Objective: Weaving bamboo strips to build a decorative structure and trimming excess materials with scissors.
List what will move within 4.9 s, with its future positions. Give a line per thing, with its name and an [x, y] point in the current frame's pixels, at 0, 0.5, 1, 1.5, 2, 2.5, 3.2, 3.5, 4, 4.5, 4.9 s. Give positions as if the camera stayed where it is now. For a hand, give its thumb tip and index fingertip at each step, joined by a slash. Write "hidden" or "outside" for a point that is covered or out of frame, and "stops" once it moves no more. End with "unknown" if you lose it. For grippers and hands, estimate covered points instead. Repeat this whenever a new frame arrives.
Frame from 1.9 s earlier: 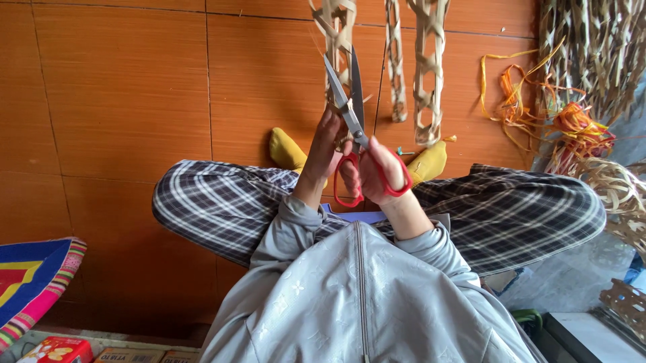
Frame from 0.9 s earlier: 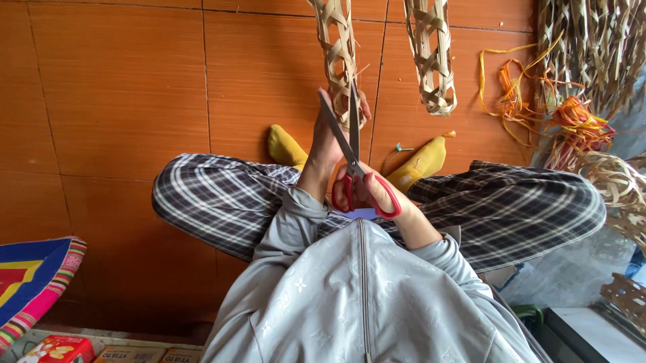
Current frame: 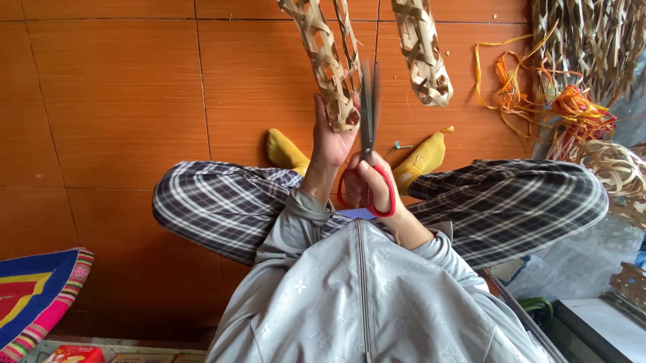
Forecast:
red-handled scissors: [367, 154] [377, 135] [380, 130] [356, 162] stops
woven bamboo animal frame: [363, 45] [362, 41] [365, 12] outside [356, 38] [355, 46] [315, 43] [318, 56] [321, 63] stops
left hand: [315, 95]/[350, 85] [309, 92]/[340, 74] [317, 86]/[349, 91] [308, 103]/[323, 91] [317, 102]/[308, 71] [316, 103]/[307, 68] [329, 100]/[310, 75] [332, 107]/[322, 83] [330, 104]/[316, 79] [330, 105]/[315, 78] [335, 112]/[320, 84]
right hand: [363, 162]/[354, 167] [370, 146]/[382, 126] [367, 131]/[379, 129] [372, 126]/[372, 128] [392, 120]/[408, 82] [405, 115]/[396, 92] [325, 141]/[344, 97] [347, 111]/[342, 94] [346, 109]/[348, 105] [341, 127]/[347, 102] [339, 141]/[349, 107]

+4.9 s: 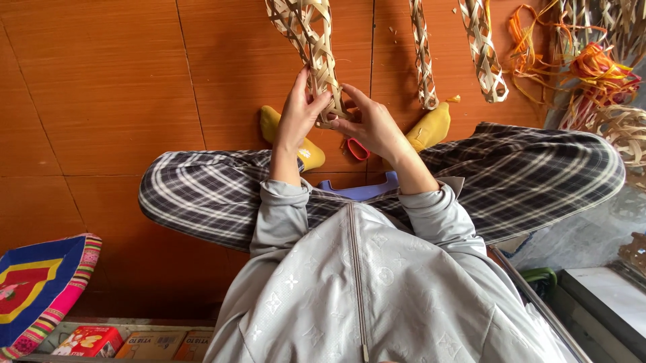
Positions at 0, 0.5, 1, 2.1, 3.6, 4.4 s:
woven bamboo animal frame: [313, 42] [315, 41] [312, 42] [317, 14] outside [375, 2]
left hand: [329, 91]/[312, 61] [330, 91]/[321, 89] [327, 94]/[318, 97] [325, 76]/[330, 57] [270, 46]/[242, 26] [301, 62]/[290, 51]
right hand: [335, 124]/[344, 85] [336, 122]/[344, 82] [333, 124]/[348, 73] [352, 103]/[355, 77] [418, 51]/[430, 41] [404, 40]/[413, 30]

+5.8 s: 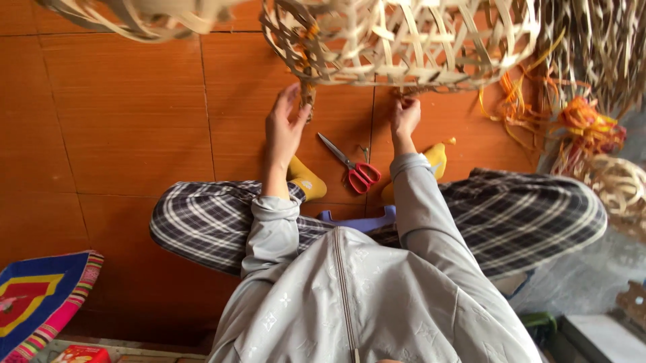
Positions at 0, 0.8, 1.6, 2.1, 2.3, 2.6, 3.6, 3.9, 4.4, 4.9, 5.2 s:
woven bamboo animal frame: [394, 40] [337, 36] [377, 47] [377, 46] [376, 44] [384, 50] [376, 49] stops
yellow-orange ribbon strand: [481, 99] [481, 99] [481, 99] [481, 99] [481, 99] [481, 99] [454, 140] [399, 160] [360, 146] [404, 168] [391, 193]
left hand: [306, 105]/[294, 83] [308, 99]/[304, 88] [311, 101]/[307, 90] [310, 100]/[306, 92] [310, 101]/[305, 93] [312, 102]/[308, 94] [328, 159]/[322, 144] [333, 145]/[333, 134] [314, 139]/[317, 138] [333, 154]/[334, 149] [319, 139]/[320, 133]
right hand: [398, 97]/[405, 97] [396, 120]/[397, 127] [411, 87]/[419, 80] [409, 89]/[417, 82] [411, 88]/[419, 81] [414, 85]/[423, 80] [413, 128]/[414, 125] [321, 159]/[320, 161] [400, 139]/[398, 136] [334, 162]/[335, 150] [332, 145]/[336, 148]

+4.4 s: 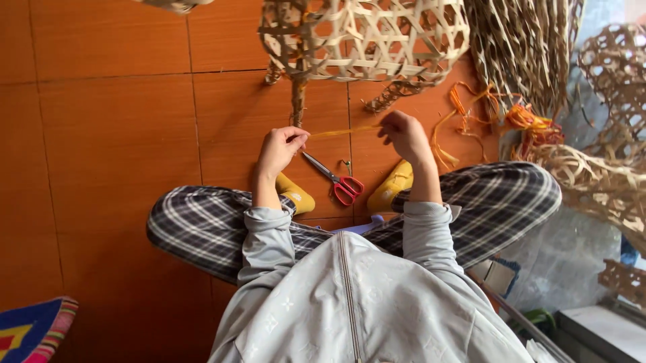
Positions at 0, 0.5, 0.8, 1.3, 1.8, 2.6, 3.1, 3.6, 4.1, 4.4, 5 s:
woven bamboo animal frame: [363, 40] [363, 40] [363, 40] [363, 40] [363, 40] [363, 40] [363, 40] [363, 24] [365, 30] [367, 31] [372, 31]
yellow-orange ribbon strand: [348, 131] [390, 134] [380, 152] [347, 122] [367, 136] [364, 148] [373, 146] [377, 140] [328, 133] [329, 138] [324, 137]
left hand: [305, 136]/[308, 135] [325, 143]/[325, 139] [311, 124]/[311, 119] [301, 100]/[305, 85] [305, 98]/[306, 80] [310, 93]/[312, 78] [308, 93]/[310, 81] [302, 90]/[288, 75] [308, 88]/[304, 76] [309, 91]/[314, 76] [321, 91]/[325, 80]
right hand: [383, 127]/[381, 125] [327, 147]/[326, 137] [323, 132]/[327, 134] [318, 92]/[322, 102] [320, 92]/[313, 96] [319, 96]/[309, 104] [308, 112]/[301, 119] [331, 94]/[333, 76] [324, 96]/[328, 83] [322, 88]/[323, 61] [339, 86]/[333, 69]

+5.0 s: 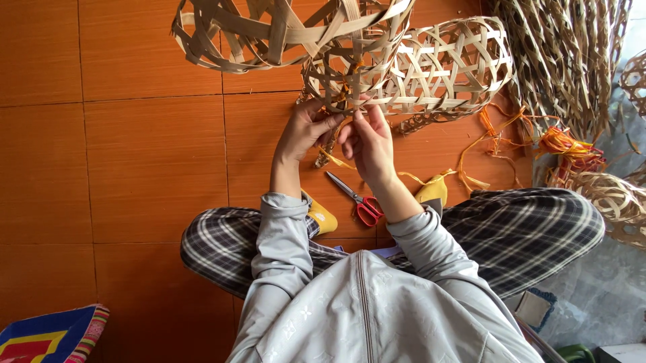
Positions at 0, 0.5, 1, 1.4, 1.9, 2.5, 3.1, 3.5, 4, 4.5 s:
woven bamboo animal frame: [394, 63] [395, 63] [395, 63] [394, 58] [374, 53] [387, 71] [376, 59] [375, 64] [369, 65] [362, 81]
yellow-orange ribbon strand: [341, 163] [340, 172] [346, 172] [355, 184] [358, 138] [409, 123] [409, 126] [411, 115] [428, 143] [347, 137]
left hand: [341, 116]/[345, 105] [344, 123]/[350, 110] [344, 125]/[347, 109] [337, 140]/[334, 141] [339, 122]/[344, 113] [355, 120]/[357, 114] [336, 95]/[337, 90] [338, 101]/[336, 97] [344, 114]/[341, 117] [332, 138]/[326, 137]
right hand: [359, 112]/[355, 95] [370, 115]/[362, 101] [366, 114]/[368, 111] [380, 101]/[382, 102] [358, 124]/[358, 127] [364, 114]/[363, 103] [348, 100]/[348, 91] [350, 97]/[348, 93] [361, 85]/[375, 96] [359, 135]/[367, 126]

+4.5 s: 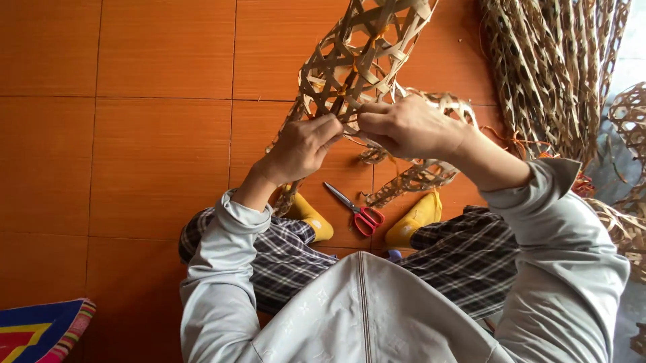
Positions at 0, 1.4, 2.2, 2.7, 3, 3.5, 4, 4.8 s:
red-handled scissors: [356, 210] [356, 210] [356, 210] [356, 210] [356, 210] [360, 200] [356, 202] [295, 126]
woven bamboo animal frame: [368, 91] [354, 78] [368, 83] [376, 103] [356, 107] [358, 103] [375, 87] [375, 87]
yellow-orange ribbon strand: [353, 129] [336, 159] [325, 152] [376, 116] [376, 116] [376, 116] [356, 133] [353, 183]
left hand: [338, 137]/[333, 135] [326, 113]/[327, 104] [313, 132]/[305, 126] [310, 130]/[302, 122] [317, 136]/[311, 127] [329, 133]/[310, 114] [340, 124]/[335, 128] [323, 130]/[325, 132]
right hand: [363, 135]/[372, 127] [333, 115]/[325, 97] [338, 141]/[340, 135] [380, 158]/[384, 153] [409, 124]/[410, 120] [365, 205]/[369, 201] [365, 217]/[366, 211] [356, 155]/[349, 158]

